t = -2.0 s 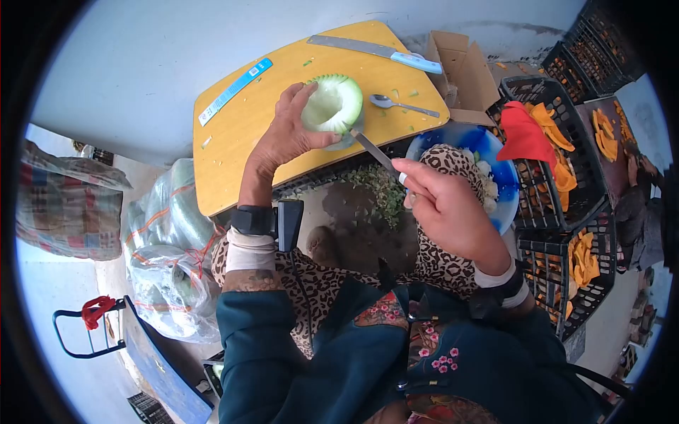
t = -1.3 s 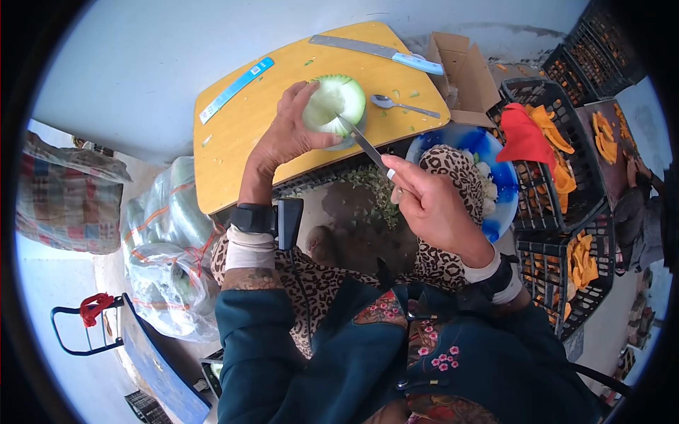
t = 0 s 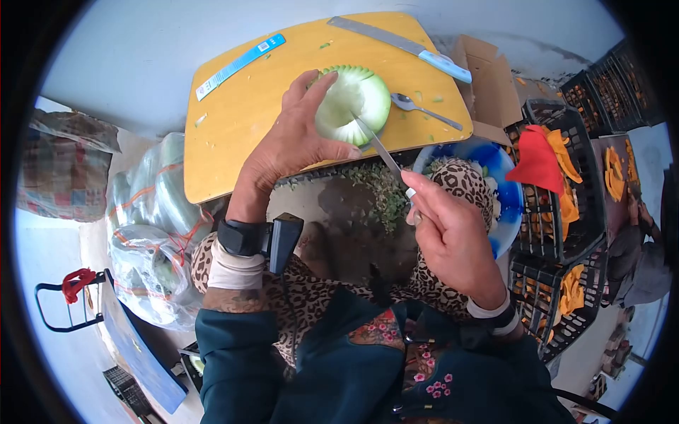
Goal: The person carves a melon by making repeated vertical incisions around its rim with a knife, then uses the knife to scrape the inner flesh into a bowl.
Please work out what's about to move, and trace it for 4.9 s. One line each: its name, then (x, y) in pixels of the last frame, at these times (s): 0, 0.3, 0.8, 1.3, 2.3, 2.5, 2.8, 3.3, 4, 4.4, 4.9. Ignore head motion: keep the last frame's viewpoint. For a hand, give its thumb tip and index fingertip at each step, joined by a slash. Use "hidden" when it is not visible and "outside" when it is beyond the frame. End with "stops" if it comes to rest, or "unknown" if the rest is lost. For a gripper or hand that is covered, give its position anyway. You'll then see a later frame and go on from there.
small paring knife: (392, 165) (395, 163) (395, 162) (394, 161) (395, 161) (394, 162) (392, 165) (392, 170) (379, 154) (381, 163) (409, 176)
right hand: (426, 218)/(407, 171) (430, 217)/(414, 177) (429, 219)/(412, 177) (428, 220)/(413, 178) (424, 223)/(413, 178) (423, 226)/(411, 181) (419, 227)/(409, 182) (421, 233)/(408, 189) (402, 208)/(391, 166) (408, 211)/(391, 170) (431, 232)/(424, 188)

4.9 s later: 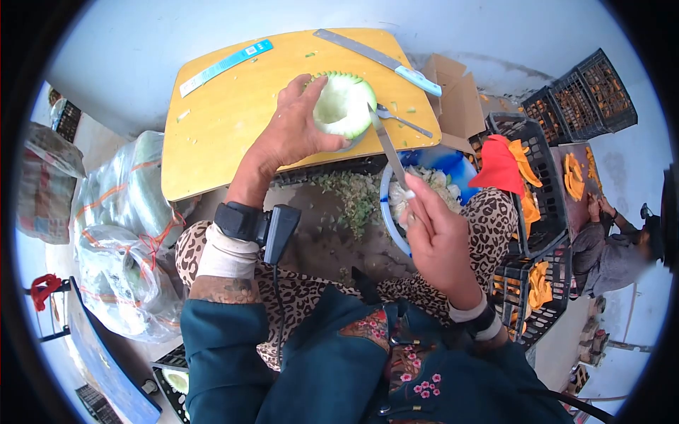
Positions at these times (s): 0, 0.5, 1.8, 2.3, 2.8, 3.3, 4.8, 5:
small paring knife: (397, 167) (379, 154) (385, 156) (385, 158) (383, 158) (372, 135) (397, 156) (385, 158)
right hand: (416, 218)/(410, 177) (394, 190)/(387, 153) (401, 195)/(392, 159) (404, 199)/(397, 160) (399, 196)/(393, 159) (382, 179)/(381, 143) (405, 198)/(408, 164) (397, 199)/(394, 166)

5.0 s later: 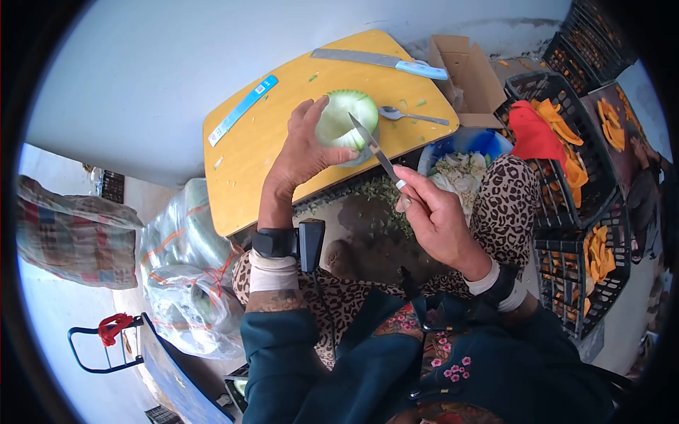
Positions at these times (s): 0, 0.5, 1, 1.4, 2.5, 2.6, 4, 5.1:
small paring knife: (387, 165) (383, 170) (384, 175) (386, 174) (365, 150) (366, 153) (382, 165) (379, 162)
right hand: (409, 201)/(398, 170) (406, 205)/(395, 174) (408, 214)/(395, 180) (415, 218)/(398, 182) (389, 191)/(374, 159) (392, 194)/(376, 160) (401, 199)/(391, 166) (400, 199)/(389, 163)

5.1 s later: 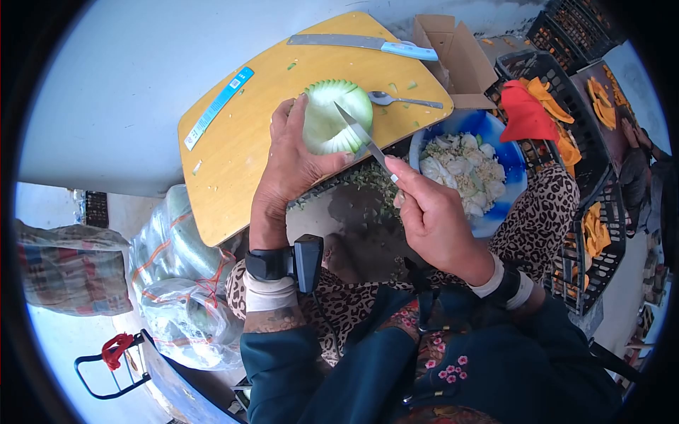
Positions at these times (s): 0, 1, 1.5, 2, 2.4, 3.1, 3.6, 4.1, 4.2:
small paring knife: (380, 157) (373, 156) (383, 173) (424, 143) (419, 174) (401, 167) (387, 179) stops
right hand: (405, 196)/(391, 158) (393, 196)/(384, 159) (411, 209)/(397, 175) (432, 180)/(439, 142) (430, 221)/(428, 182) (415, 210)/(415, 168) (404, 227)/(399, 188) stops

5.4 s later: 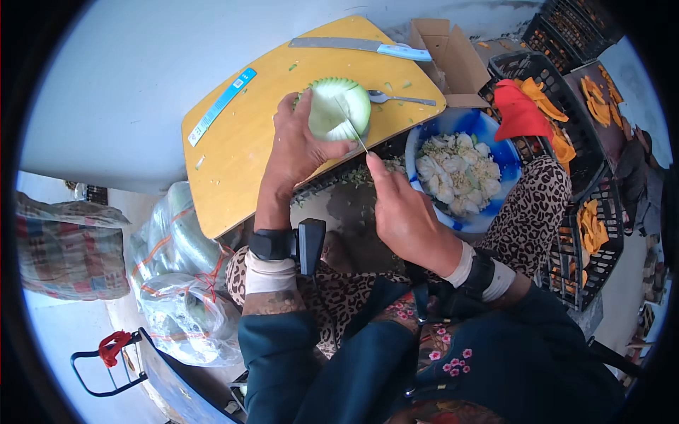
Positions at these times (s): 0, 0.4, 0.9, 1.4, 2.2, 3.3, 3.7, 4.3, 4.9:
small paring knife: (365, 148) (399, 191) (384, 158) (380, 153) (367, 133) (366, 137) (380, 164) (438, 127) (407, 168)
right hand: (381, 200)/(374, 154) (422, 235)/(407, 196) (409, 200)/(397, 161) (404, 192)/(391, 154) (391, 174)/(379, 135) (386, 181)/(376, 139) (404, 207)/(395, 168) (434, 175)/(443, 136) (416, 227)/(414, 178)

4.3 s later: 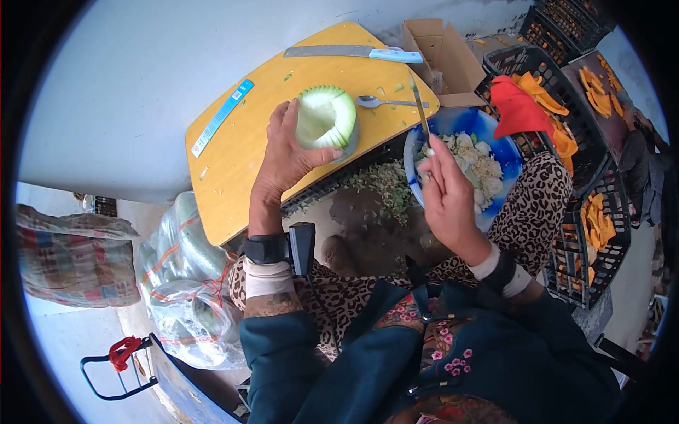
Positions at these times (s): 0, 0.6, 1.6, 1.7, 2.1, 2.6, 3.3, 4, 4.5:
small paring knife: (425, 129) (395, 172) (371, 162) (372, 162) (366, 153) (351, 138) (387, 183) (373, 162) (373, 161)
right hand: (425, 178)/(431, 138) (408, 231)/(402, 182) (399, 216)/(383, 170) (399, 215)/(383, 168) (393, 202)/(377, 159) (370, 186)/(360, 143) (414, 229)/(397, 188) (402, 207)/(385, 165) (401, 208)/(383, 165)

